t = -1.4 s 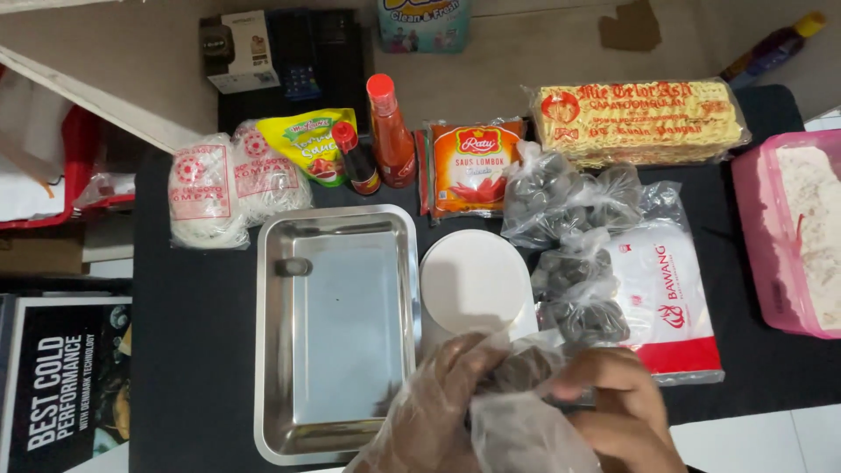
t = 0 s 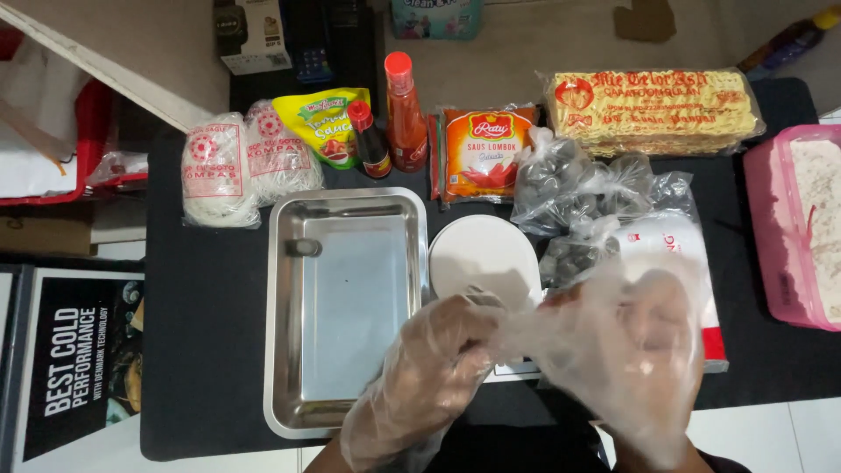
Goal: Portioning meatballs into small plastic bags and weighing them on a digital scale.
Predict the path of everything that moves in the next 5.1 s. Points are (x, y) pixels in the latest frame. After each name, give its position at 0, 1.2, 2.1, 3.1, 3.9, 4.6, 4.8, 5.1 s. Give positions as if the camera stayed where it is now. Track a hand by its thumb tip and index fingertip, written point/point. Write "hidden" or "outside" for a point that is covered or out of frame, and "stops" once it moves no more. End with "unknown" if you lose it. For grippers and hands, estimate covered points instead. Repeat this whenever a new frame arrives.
clear plastic bag of meatballs: (578, 339) (515, 358) (504, 304) (497, 311) (493, 316) (505, 314) (505, 318) (501, 324)
left hand: (503, 335)/(503, 339) (471, 267)/(501, 250) (480, 348)/(480, 363) (480, 326)/(486, 318) (463, 307)/(472, 301) (474, 341)/(474, 296) (452, 314)/(472, 294) (472, 326)/(468, 314)
right hand: (598, 323)/(610, 356) (590, 392)/(583, 382) (614, 316)/(604, 318) (520, 354)/(552, 328) (548, 322)/(538, 342) (526, 334)/(536, 309) (524, 325)/(540, 326) (533, 319)/(537, 335)

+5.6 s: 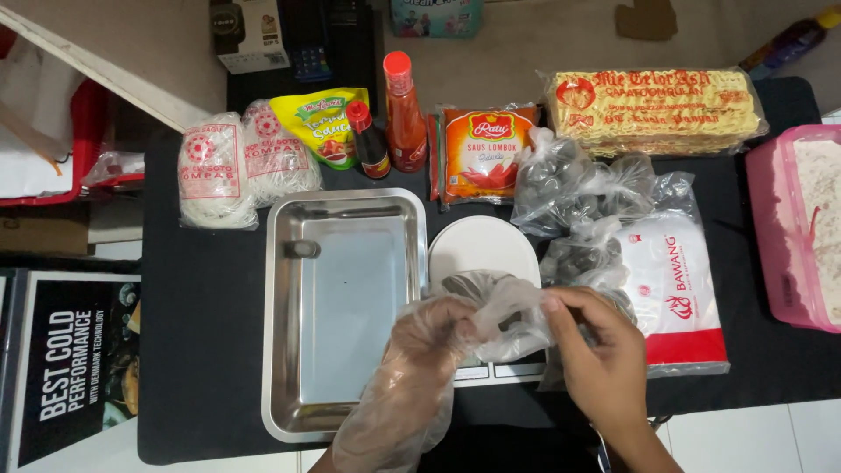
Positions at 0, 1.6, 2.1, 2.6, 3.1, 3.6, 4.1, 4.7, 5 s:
clear plastic bag of meatballs: (501, 313) (503, 311) (493, 310) (490, 314) (492, 311) (502, 320) (486, 275) (485, 290) (482, 287)
single gray meatball: (304, 248) (304, 248) (335, 254) (373, 261) hidden hidden hidden hidden hidden
left hand: (485, 325)/(490, 334) (504, 334)/(489, 317) (347, 247)/(323, 243) (365, 268)/(384, 244) (469, 305)/(463, 278) (484, 352)/(472, 333) (472, 307)/(477, 281) (470, 326)/(468, 288) (472, 343)/(464, 302)
right hand: (549, 303)/(539, 296) (558, 283)/(543, 319) (538, 289)/(529, 298) (535, 297)/(526, 300) (540, 293)/(531, 295) (535, 320)/(542, 301) (526, 284)/(553, 277) (519, 323)/(526, 278) (523, 318)/(529, 278)

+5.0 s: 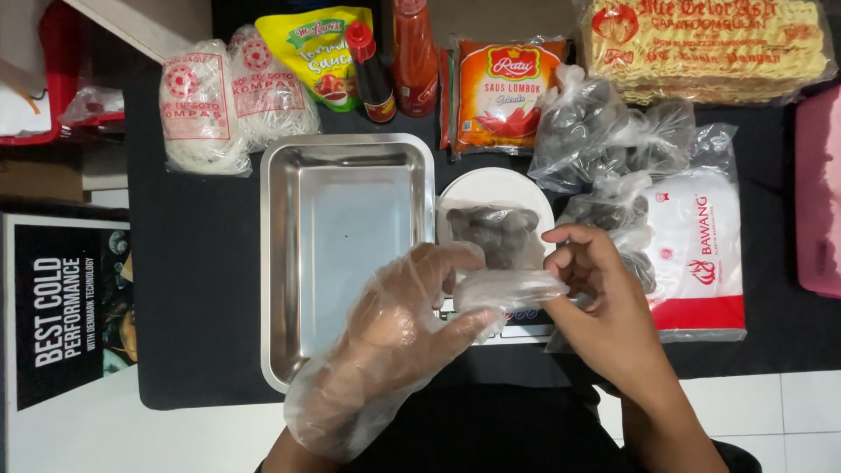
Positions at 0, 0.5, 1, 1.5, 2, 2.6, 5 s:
clear plastic bag of meatballs: (497, 250) (497, 249) (494, 247) (494, 250) (490, 249) (495, 256) (504, 402)
left hand: (484, 310)/(476, 266) (468, 265)/(475, 251) (464, 267)/(472, 244) (469, 282)/(473, 248) (453, 313)/(422, 220) (468, 314)/(471, 310) unknown
right hand: (539, 283)/(549, 241) (531, 270)/(524, 243) (527, 271)/(521, 243) (522, 300)/(522, 245) (601, 324)/(638, 221) (543, 309)/(544, 306) (513, 393)/(484, 361)

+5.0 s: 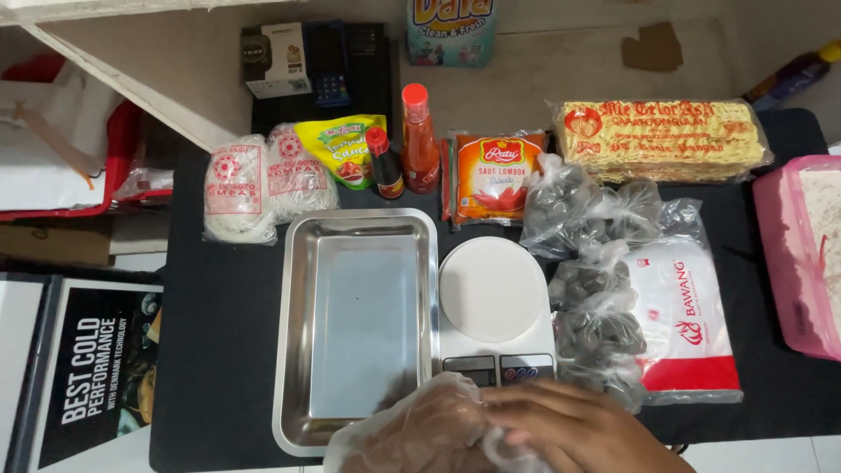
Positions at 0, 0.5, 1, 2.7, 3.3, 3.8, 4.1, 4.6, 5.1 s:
clear plastic bag of meatballs: (506, 451) (527, 443) (569, 442) (571, 402) (561, 397) (566, 393) (565, 424) (592, 405) (495, 369)
right hand: (515, 444)/(487, 412) (550, 427)/(535, 399) (603, 444)/(621, 436) (634, 458)/(641, 472) (673, 468)/(668, 413) (617, 427)/(618, 405) (573, 399)/(580, 390) (738, 383)/(736, 358) (494, 440)/(494, 388)

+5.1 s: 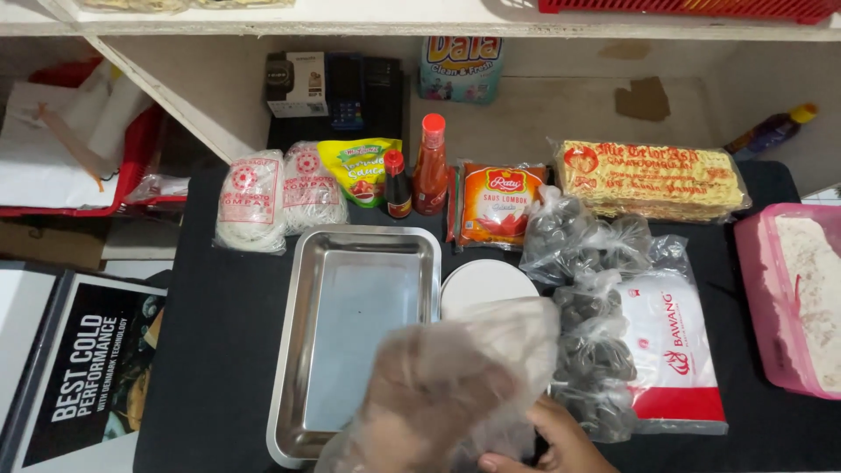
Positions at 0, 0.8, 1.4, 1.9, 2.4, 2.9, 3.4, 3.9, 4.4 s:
clear plastic bag of meatballs: (493, 381) (534, 383) (506, 405) (532, 381) (494, 384) (514, 386) (502, 393) (520, 382) (481, 399)
left hand: (509, 374)/(504, 386) (509, 406)/(536, 425) (518, 449)/(487, 364) (478, 392)/(463, 343) (500, 395)/(484, 351) (467, 389)/(477, 392) (503, 411)/(482, 368) (477, 407)/(457, 352) (498, 438)/(487, 373)
right hand: (486, 458)/(487, 408) (544, 367)/(518, 326) (531, 374)/(495, 345) (563, 324)/(542, 323) (531, 357)/(501, 328) (575, 332)/(532, 367) (554, 355)/(520, 326) (561, 337)/(532, 339) (558, 360)/(550, 304)

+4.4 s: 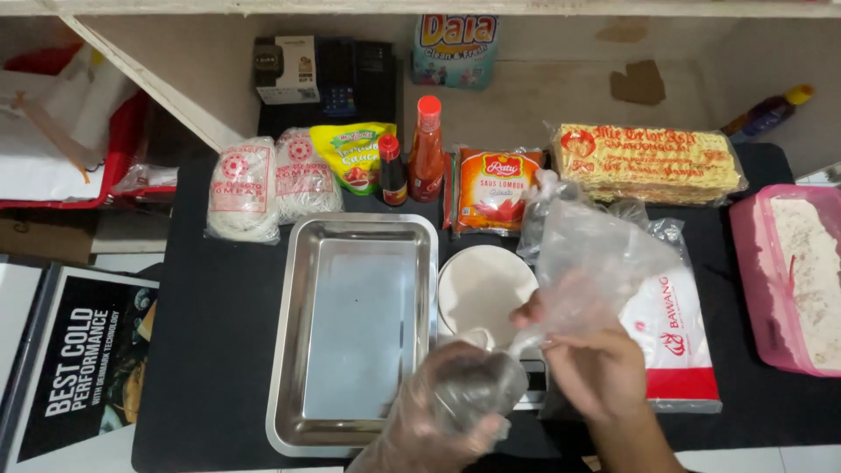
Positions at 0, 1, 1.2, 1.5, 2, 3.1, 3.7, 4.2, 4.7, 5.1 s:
clear plastic bag of meatballs: (481, 381) (455, 364) (470, 376) (478, 380) (471, 389) (469, 354) (475, 374) (471, 370) (461, 359) (466, 367)
left hand: (498, 420)/(487, 356) (437, 365)/(475, 334) (459, 383)/(491, 347) (462, 386)/(479, 333) (458, 402)/(482, 340) (454, 378)/(452, 322) (471, 394)/(462, 335) (470, 403)/(460, 340) (464, 387)/(449, 331) (467, 388)/(458, 336)
right hand: (558, 340)/(550, 285) (544, 360)/(531, 341) (540, 354)/(531, 318) (523, 366)/(508, 328) (511, 373)/(490, 355) (519, 334)/(537, 339) (521, 343)/(513, 290) (519, 373)/(499, 336) (546, 369)/(519, 356) (528, 359)/(512, 321)

